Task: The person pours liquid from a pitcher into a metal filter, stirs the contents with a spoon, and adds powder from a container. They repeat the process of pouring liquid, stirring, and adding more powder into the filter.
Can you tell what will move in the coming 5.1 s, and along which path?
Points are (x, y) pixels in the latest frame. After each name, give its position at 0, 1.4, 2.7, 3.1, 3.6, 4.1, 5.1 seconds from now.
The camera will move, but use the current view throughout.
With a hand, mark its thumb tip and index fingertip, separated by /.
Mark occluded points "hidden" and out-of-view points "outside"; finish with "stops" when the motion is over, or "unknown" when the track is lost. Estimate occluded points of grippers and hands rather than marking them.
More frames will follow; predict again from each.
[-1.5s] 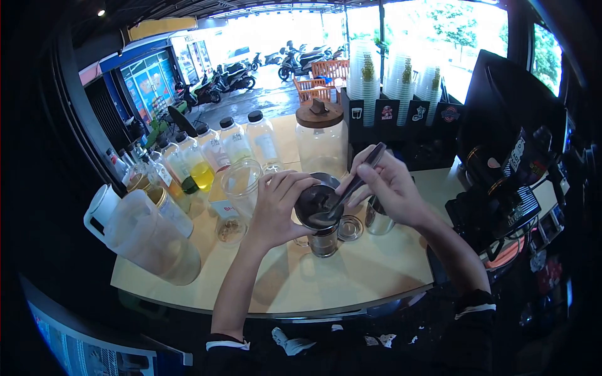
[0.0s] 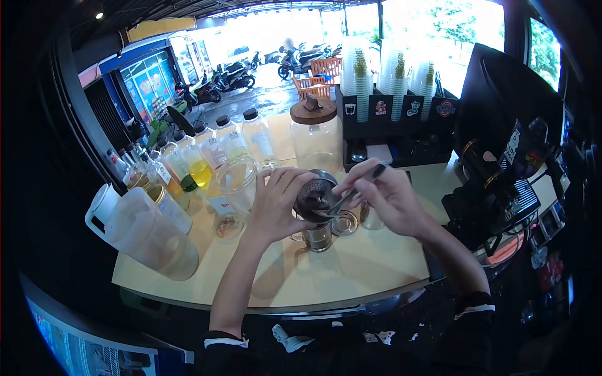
metal coffee drip filter: (317, 198) (307, 199) stops
long metal spoon: (348, 195) (360, 236) (362, 242) stops
small stainless steel pitcher: (373, 216) (373, 216) (344, 160) (318, 161) (308, 158) (306, 161) (357, 163)
left hand: (315, 221)/(314, 174) (312, 212)/(294, 176) (313, 219)/(292, 179) (317, 221)/(294, 180) (317, 221)/(295, 183) (321, 222)/(297, 186) (317, 217)/(294, 178)
right hand: (359, 179)/(348, 180) (379, 246)/(374, 233) (361, 154)/(371, 147) (329, 159)/(341, 147) (314, 171)/(323, 158) (313, 181)/(315, 166) (374, 137)/(380, 143)

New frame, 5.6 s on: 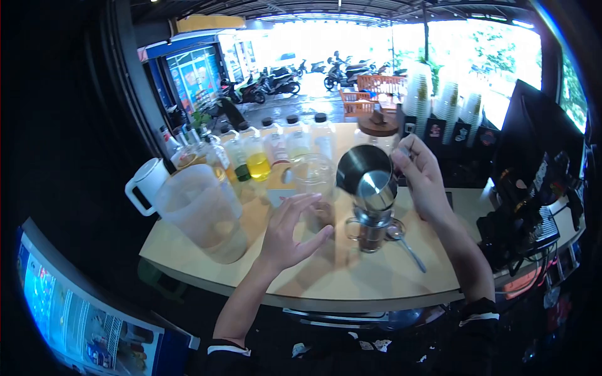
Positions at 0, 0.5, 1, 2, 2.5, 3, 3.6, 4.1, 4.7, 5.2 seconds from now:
small stainless steel pitcher: (368, 178) (275, 247) (280, 254) (295, 256) (302, 256) (302, 256) (301, 258) (296, 258) (262, 239) (257, 238)
large translucent plastic jug: (201, 212) (204, 213) (207, 211) (234, 220) (236, 223) (237, 223) (236, 223) (232, 224) (203, 215) (216, 212)
left hand: (327, 226)/(317, 192) (170, 222)/(170, 212) (159, 183)/(173, 175) (221, 194)/(224, 173) (239, 204)/(239, 180) (240, 207)/(240, 182) (239, 207)/(239, 183) (231, 208)/(231, 182) (172, 190)/(175, 170) (170, 187)/(181, 174)
right hand: (393, 148)/(399, 156) (293, 229)/(297, 236) (298, 244)/(301, 251) (312, 245)/(316, 253) (316, 245)/(321, 251) (317, 247)/(322, 251) (316, 247)/(322, 254) (313, 248)/(317, 256) (282, 227)/(286, 235) (278, 225)/(283, 233)

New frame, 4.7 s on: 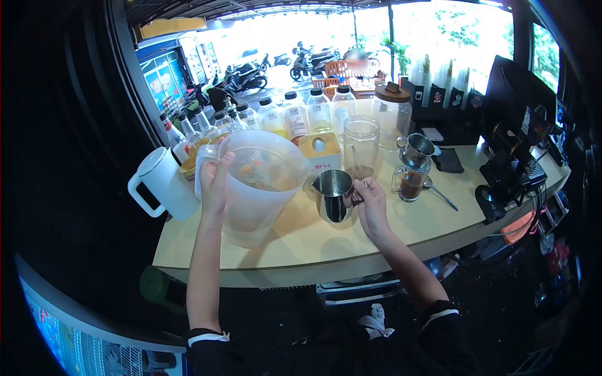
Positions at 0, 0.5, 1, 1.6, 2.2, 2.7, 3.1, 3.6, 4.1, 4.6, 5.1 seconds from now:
metal coffee drip filter: (417, 152) (417, 152) (417, 152) (417, 152) (418, 151) (423, 146) (424, 146) (425, 145) stops
small stainless steel pitcher: (335, 196) (333, 194) (395, 184) (473, 149) (462, 120) (456, 109) (455, 108) (454, 108) (458, 109) stops
large translucent plastic jug: (256, 186) (259, 186) (268, 181) stops
left hand: (231, 153)/(225, 135) (210, 160)/(216, 148) (236, 192)/(224, 180) (414, 163)/(398, 136) (424, 163)/(409, 131) (428, 160)/(415, 128) (430, 160)/(416, 129) (432, 158)/(416, 130) (430, 158)/(416, 128) (428, 160)/(415, 130) (425, 158)/(418, 127)
right hand: (357, 178)/(360, 186) (356, 175)/(360, 183) (414, 167)/(416, 173) (480, 139)/(483, 143) (459, 110)/(463, 114) (448, 102)/(453, 103) (445, 102)/(450, 102) (443, 103)/(448, 102) (447, 104)/(454, 102) stops

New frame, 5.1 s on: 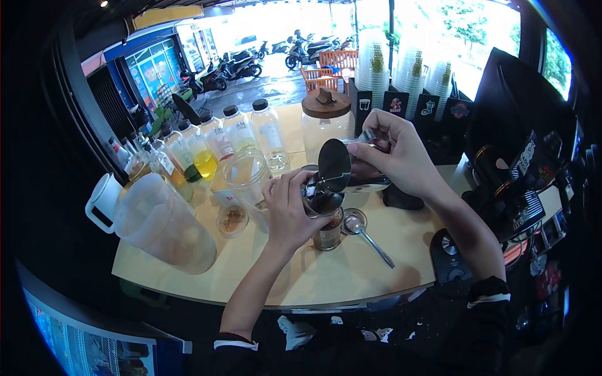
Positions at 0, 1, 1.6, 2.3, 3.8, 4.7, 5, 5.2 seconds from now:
metal coffee drip filter: (322, 195) (321, 195) (314, 192) (316, 199) (319, 214) stops
small stainless steel pitcher: (350, 164) (367, 164) (386, 182) (402, 225) (390, 229) stops
tall clear jar of brown powder: (249, 182) (249, 182) (249, 182) (249, 182) (249, 182) (272, 207) (269, 204) (268, 203)
left hand: (330, 211)/(311, 172) (329, 213)/(309, 173) (323, 208)/(300, 171) (325, 211)/(301, 171) (255, 210)/(211, 187) (283, 229)/(251, 195) stops
right hand: (348, 145)/(371, 141) (363, 145)/(384, 141) (393, 155)/(405, 158) (418, 210)/(424, 214) (318, 186)/(316, 171) (274, 224)/(274, 215) (281, 211)/(279, 209) (278, 205)/(275, 207)

